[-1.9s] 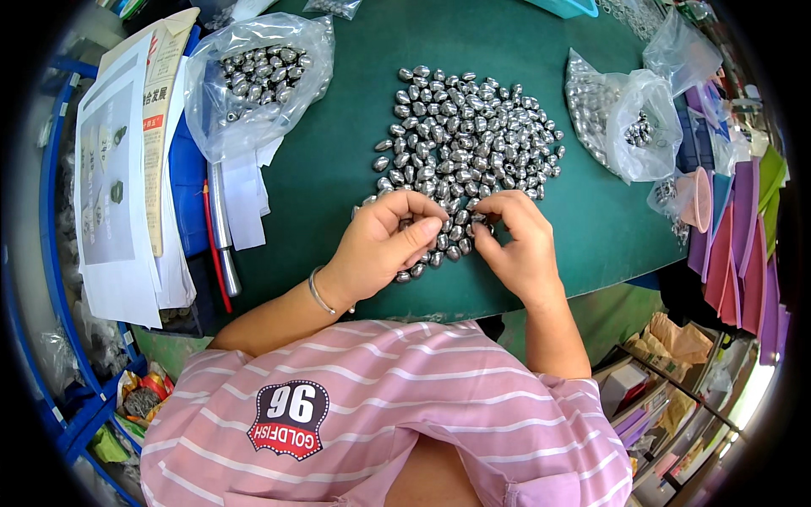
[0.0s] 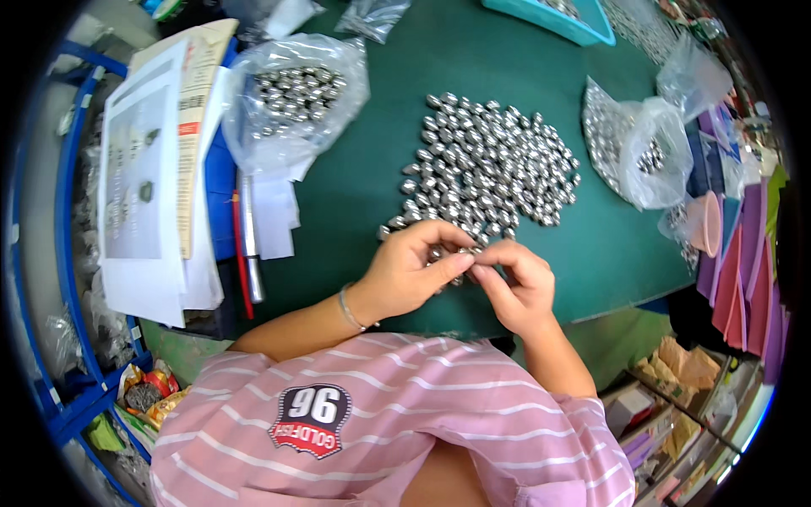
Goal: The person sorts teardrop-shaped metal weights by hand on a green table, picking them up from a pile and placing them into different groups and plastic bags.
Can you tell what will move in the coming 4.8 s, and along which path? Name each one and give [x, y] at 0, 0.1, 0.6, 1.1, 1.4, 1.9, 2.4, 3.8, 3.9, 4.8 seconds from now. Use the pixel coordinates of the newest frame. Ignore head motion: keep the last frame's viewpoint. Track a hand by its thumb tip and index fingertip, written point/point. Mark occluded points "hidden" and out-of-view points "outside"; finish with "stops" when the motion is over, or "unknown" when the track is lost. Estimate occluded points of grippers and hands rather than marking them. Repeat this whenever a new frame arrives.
silver teardrop metal weight: hidden hidden hidden [487, 269] [486, 276] [483, 281] [489, 267] [479, 274] [475, 274] [443, 261]
left hand: [464, 259]/[467, 245] [442, 225]/[457, 228] [352, 102]/[346, 82] [475, 274]/[480, 258] [477, 285]/[482, 266] [473, 288]/[479, 271] [473, 276]/[481, 257] [468, 281]/[472, 265] [466, 279]/[471, 261] [471, 264]/[477, 251]
right hand: [476, 266]/[477, 257] [490, 259]/[492, 252] [525, 254]/[526, 247] [490, 277]/[506, 259] [489, 286]/[507, 267] [488, 289]/[496, 277] [493, 272]/[515, 255] [484, 282]/[494, 271] [487, 277]/[495, 268] [485, 268]/[499, 246]

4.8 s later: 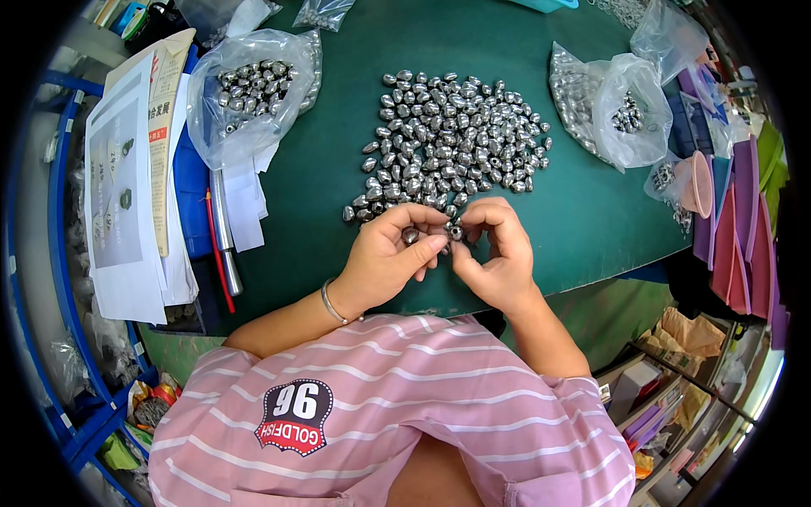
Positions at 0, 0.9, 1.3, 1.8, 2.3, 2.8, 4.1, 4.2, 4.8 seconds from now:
silver teardrop metal weight: [456, 232] [440, 231] [434, 230] [438, 235] [439, 238] hidden [445, 237] [447, 238] [565, 154]
left hand: [440, 236]/[445, 223] [439, 244]/[444, 236] [431, 240]/[435, 225] [430, 244]/[436, 226] [431, 248]/[436, 231] [423, 237]/[433, 227] [429, 232]/[440, 227] [429, 233]/[439, 229] [425, 233]/[430, 231]
right hand: [457, 241]/[467, 215] [453, 261]/[462, 246] [485, 198]/[490, 185] [477, 216]/[479, 198] [470, 226]/[472, 214] [592, 149]/[600, 147] [445, 245]/[467, 217] [446, 246]/[468, 221] [561, 165]/[577, 156]

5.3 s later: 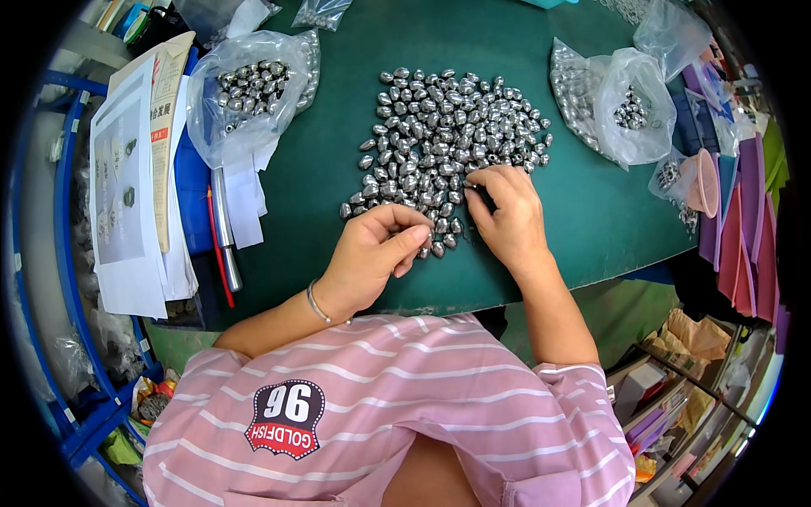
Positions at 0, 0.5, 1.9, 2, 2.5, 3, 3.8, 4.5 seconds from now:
silver teardrop metal weight: hidden hidden [443, 233] [442, 230] [441, 235] [442, 241] [600, 110] [600, 110]
left hand: [422, 229]/[428, 225] [428, 237]/[430, 228] [430, 234]/[437, 226] [429, 236]/[436, 225] [426, 244]/[430, 226] [426, 249]/[428, 236] [309, 132]/[315, 115] [416, 285]/[420, 191]
right hand: [475, 191]/[478, 178] [443, 246]/[460, 215] [445, 239]/[461, 220] [444, 243]/[456, 225] [444, 246]/[468, 225] [443, 251]/[473, 227] [586, 141]/[595, 127] [464, 241]/[465, 227]

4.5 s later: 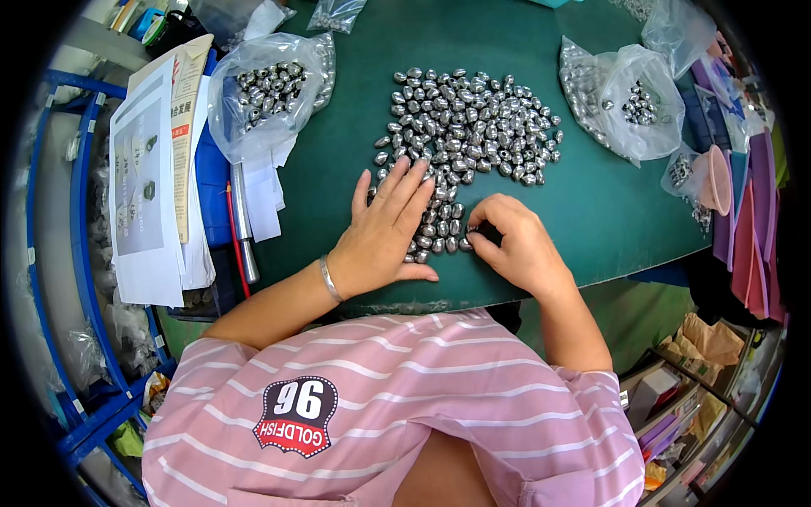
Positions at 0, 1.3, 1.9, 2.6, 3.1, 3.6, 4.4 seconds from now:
left hand: [430, 280]/[434, 187] [357, 202]/[359, 183] [429, 219]/[430, 203] [442, 243]/[445, 227] [429, 223]/[423, 214] [441, 244]/[444, 232] [444, 251]/[450, 244]
right hand: [477, 237]/[478, 222] [582, 141]/[581, 127] [480, 207]/[480, 193] [461, 244]/[471, 217] [611, 135]/[616, 121] [471, 250]/[478, 226] [461, 254]/[478, 236]

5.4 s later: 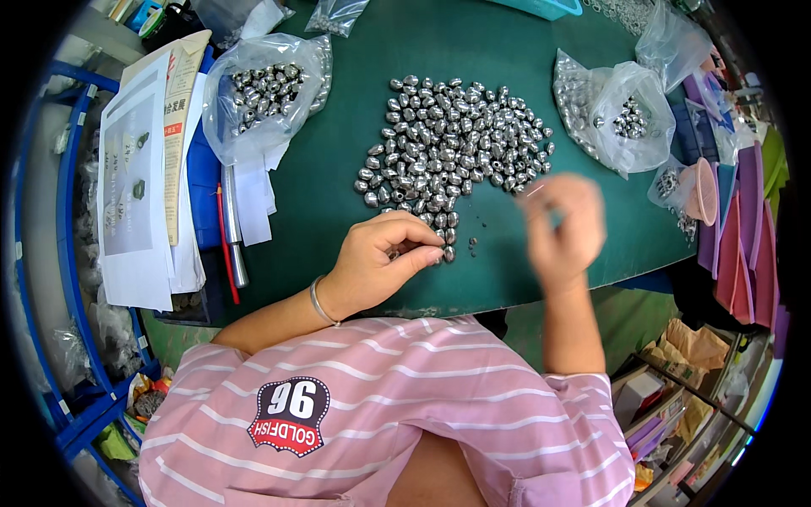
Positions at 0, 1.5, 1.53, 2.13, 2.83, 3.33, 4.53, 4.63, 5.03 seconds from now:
left hand: [431, 253]/[437, 243] [424, 245]/[429, 231] [424, 245]/[428, 231] [399, 213]/[403, 202] [419, 236]/[417, 216] [418, 241]/[413, 223] stops
right hand: [539, 193]/[548, 187] [443, 249]/[456, 237] [444, 249]/[455, 239] [448, 196]/[442, 176] [432, 235]/[434, 218] [432, 243]/[447, 221] [433, 239]/[440, 213] [432, 240]/[444, 212] [435, 246]/[449, 223]

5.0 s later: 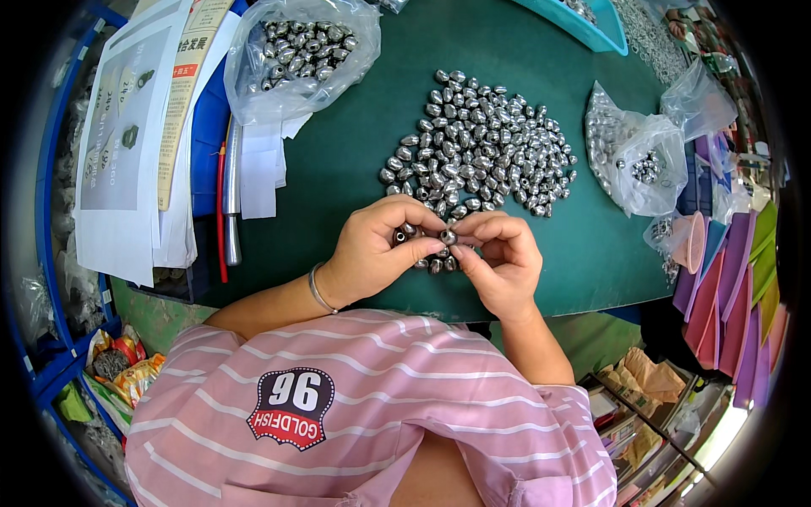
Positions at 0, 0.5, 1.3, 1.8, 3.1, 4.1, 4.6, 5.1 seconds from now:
silver teardrop metal weight: [447, 237] [403, 228] hidden hidden hidden hidden hidden hidden
silver teardrop metal weight: hidden hidden [436, 221] [440, 235] [402, 227] hidden hidden hidden
left hand: [435, 245]/[437, 226] [406, 205]/[419, 205] [431, 233]/[434, 215] [432, 246]/[431, 226] [411, 213]/[420, 197] [405, 202]/[407, 193] [277, 28]/[296, 18] [437, 207]/[436, 194]
right hand: [453, 253]/[474, 234] [449, 196]/[455, 184] [446, 237]/[451, 227] [452, 246]/[464, 244] [451, 222]/[455, 202] [459, 203]/[459, 186] [434, 230]/[433, 218] [468, 243]/[482, 220]

